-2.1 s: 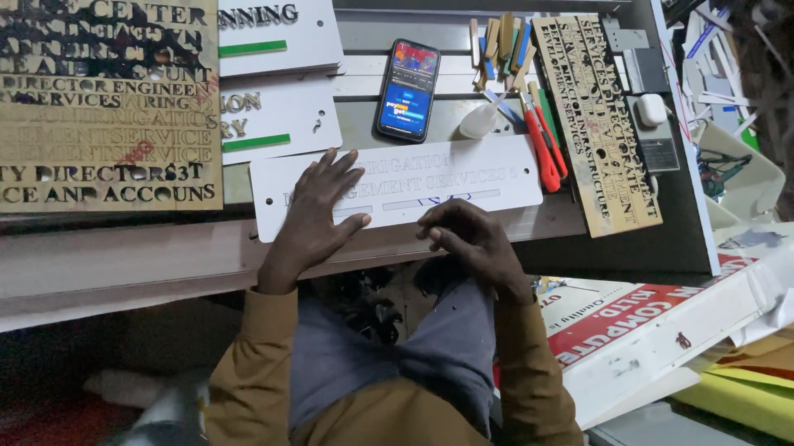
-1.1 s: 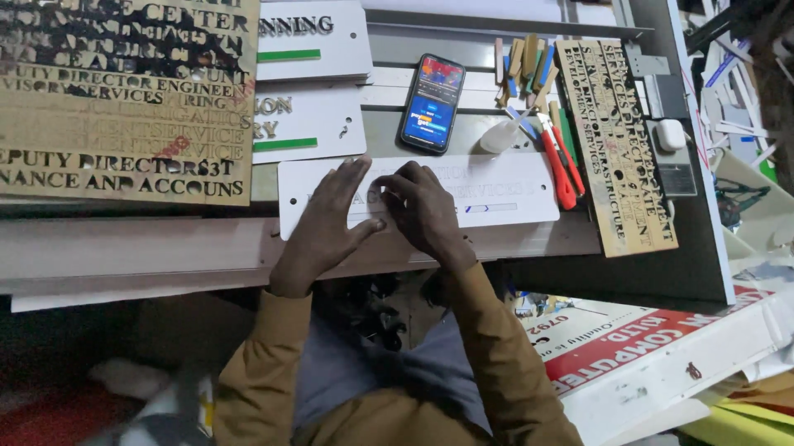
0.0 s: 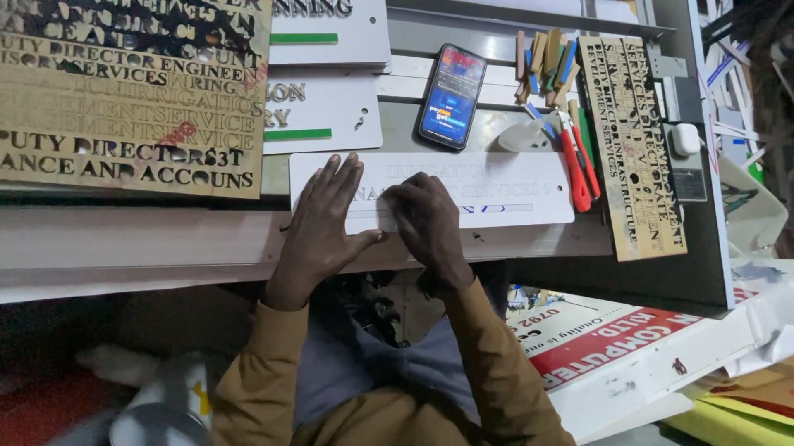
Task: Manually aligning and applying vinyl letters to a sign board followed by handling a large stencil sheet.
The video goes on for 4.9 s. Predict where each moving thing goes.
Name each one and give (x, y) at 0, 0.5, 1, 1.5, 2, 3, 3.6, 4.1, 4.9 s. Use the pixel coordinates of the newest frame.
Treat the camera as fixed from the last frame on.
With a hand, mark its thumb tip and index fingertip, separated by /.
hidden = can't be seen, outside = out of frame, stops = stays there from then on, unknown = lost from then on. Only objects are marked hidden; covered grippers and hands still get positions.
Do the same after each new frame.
left hand: (389, 238)/(362, 166) (386, 238)/(364, 168) (392, 239)/(362, 167) (381, 234)/(365, 165) (375, 233)/(364, 165) (385, 233)/(363, 165) (381, 232)/(363, 164) (386, 233)/(371, 169) (357, 194)/(354, 213)
right hand: (392, 205)/(385, 197) (390, 201)/(385, 190) (422, 183)/(418, 184) (386, 196)/(376, 189) (382, 203)/(374, 193) (387, 207)/(374, 203) (384, 208)/(374, 199) (399, 216)/(396, 221) (379, 244)/(366, 243)

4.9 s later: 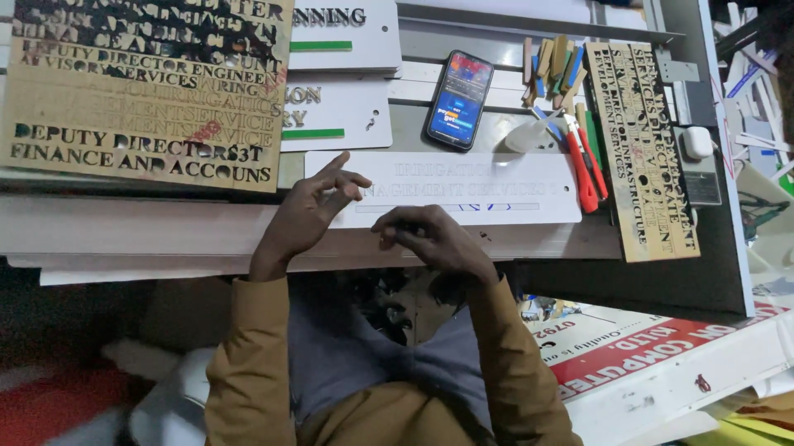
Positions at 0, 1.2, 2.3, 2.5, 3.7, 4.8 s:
left hand: (364, 185)/(362, 204) (342, 177)/(357, 167) (350, 230)/(331, 160) (351, 231)/(331, 158) (356, 232)/(332, 162) (369, 232)/(337, 163)
right hand: (385, 234)/(373, 233) (373, 209)/(363, 202) (341, 191)/(332, 190) (348, 194)/(338, 192) (376, 181)/(368, 180) (419, 201)/(412, 206)

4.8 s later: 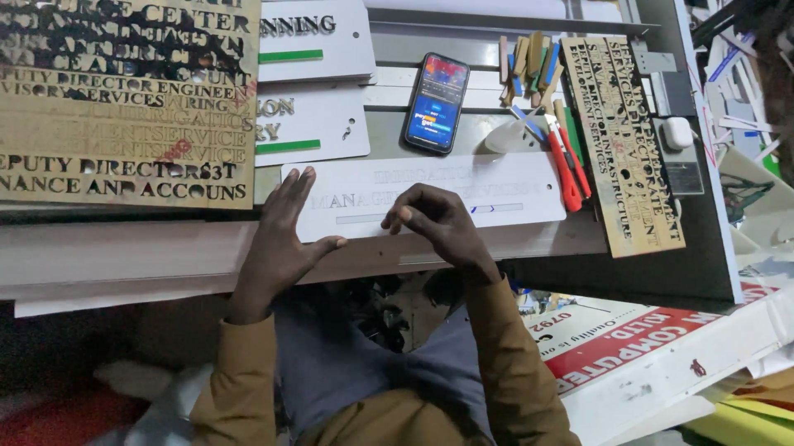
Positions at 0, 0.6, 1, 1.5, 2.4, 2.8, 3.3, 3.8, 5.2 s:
left hand: (349, 243)/(313, 175) (350, 242)/(324, 185) (347, 240)/(326, 187) (349, 242)/(325, 188) (348, 242)/(327, 188) (347, 239)/(325, 188) (351, 239)/(325, 188) (334, 203)/(332, 190) (336, 200)/(333, 192)
right hand: (397, 211)/(390, 215) (342, 199)/(334, 194) (343, 204)/(336, 199) (348, 206)/(340, 199) (344, 209)/(334, 197) (346, 207)/(338, 200) (384, 228)/(385, 215) (357, 197)/(348, 202) (364, 194)/(360, 192)

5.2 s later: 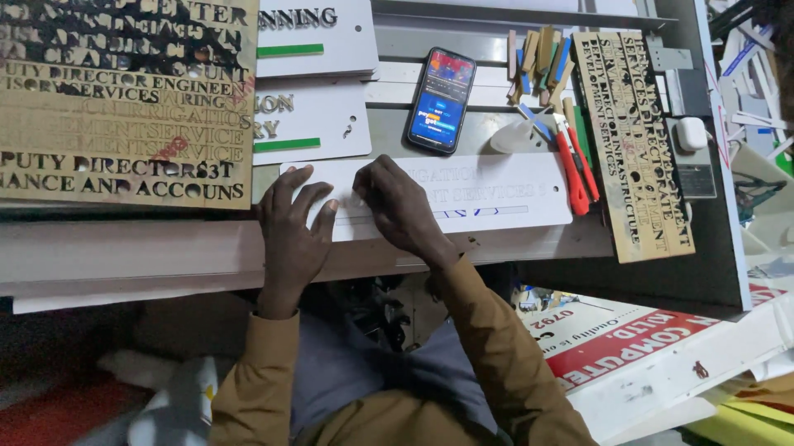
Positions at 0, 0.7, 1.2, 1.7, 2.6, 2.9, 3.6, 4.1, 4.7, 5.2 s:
film strip with blue markings: (476, 212) (476, 212) (476, 212) (476, 212) (476, 212) (476, 212) (476, 212) (476, 212) (476, 212) (508, 212)
plain grey film strip: (360, 219) (360, 219) (360, 219) (360, 219) (360, 219) (357, 220) (351, 223) (347, 224) (467, 231) hidden
left hand: (335, 201)/(331, 191) (331, 205)/(348, 192) (344, 202)/(346, 189) (346, 203)/(348, 189) (357, 245)/(337, 172) (331, 249)/(331, 170) (347, 250)/(330, 175) (343, 248)/(333, 172) (363, 248)/(344, 185) (408, 245)/(390, 184)
right hand: (363, 194)/(359, 192) (399, 222)/(394, 214) (389, 226)/(378, 226) (422, 232)/(404, 228) (367, 228)/(361, 224) (341, 236)/(345, 224) (349, 233)/(344, 227) (355, 222)/(352, 218) (452, 230)/(446, 218) (419, 219)/(414, 221)

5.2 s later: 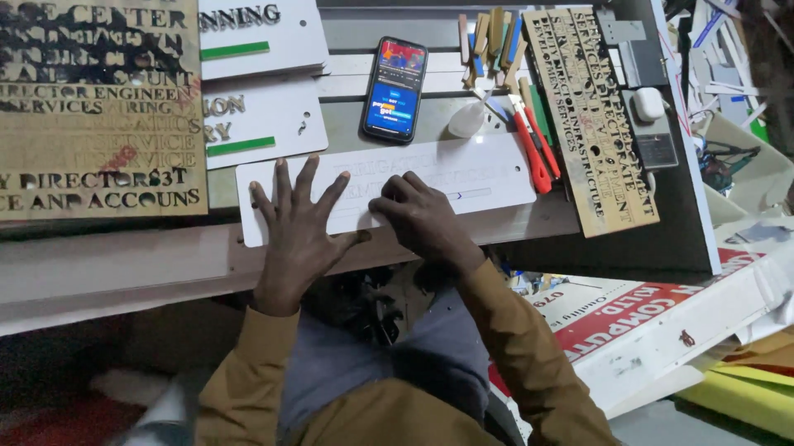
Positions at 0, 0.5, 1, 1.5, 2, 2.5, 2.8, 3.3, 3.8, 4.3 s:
film strip with blue markings: (463, 195) (462, 192) (464, 193) (434, 186) (446, 200) hidden hidden hidden hidden (515, 209)
right hand: (380, 209)/(374, 212) (386, 207)/(382, 212) (383, 212)/(379, 208) (443, 175)/(437, 178) (449, 200)/(441, 194) (453, 197)/(443, 195) (453, 199)/(442, 200) (453, 202)/(441, 198) (477, 181)/(474, 182) (548, 196)/(544, 199)

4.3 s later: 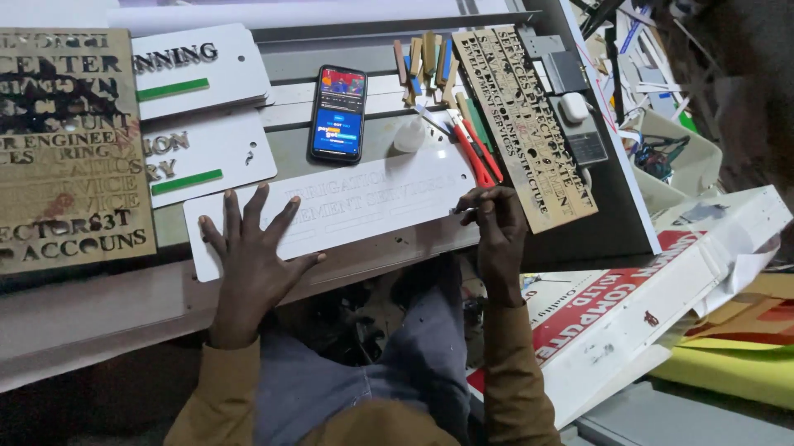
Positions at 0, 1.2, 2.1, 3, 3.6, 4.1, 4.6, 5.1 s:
film strip with blue markings: (457, 211) (438, 211) (438, 211) (438, 211) (438, 211) (438, 211) (438, 211) hidden
left hand: (323, 259)/(299, 203) (325, 255)/(297, 201) (329, 256)/(296, 201) (324, 258)/(295, 202) (296, 261)/(267, 205) stops
right hand: (487, 195)/(483, 198) (416, 256)/(394, 236) (409, 233)/(408, 228) (380, 231)/(379, 228) (348, 232)/(345, 234) (345, 231)/(344, 236) (360, 238)/(354, 231) (473, 227)/(488, 206)

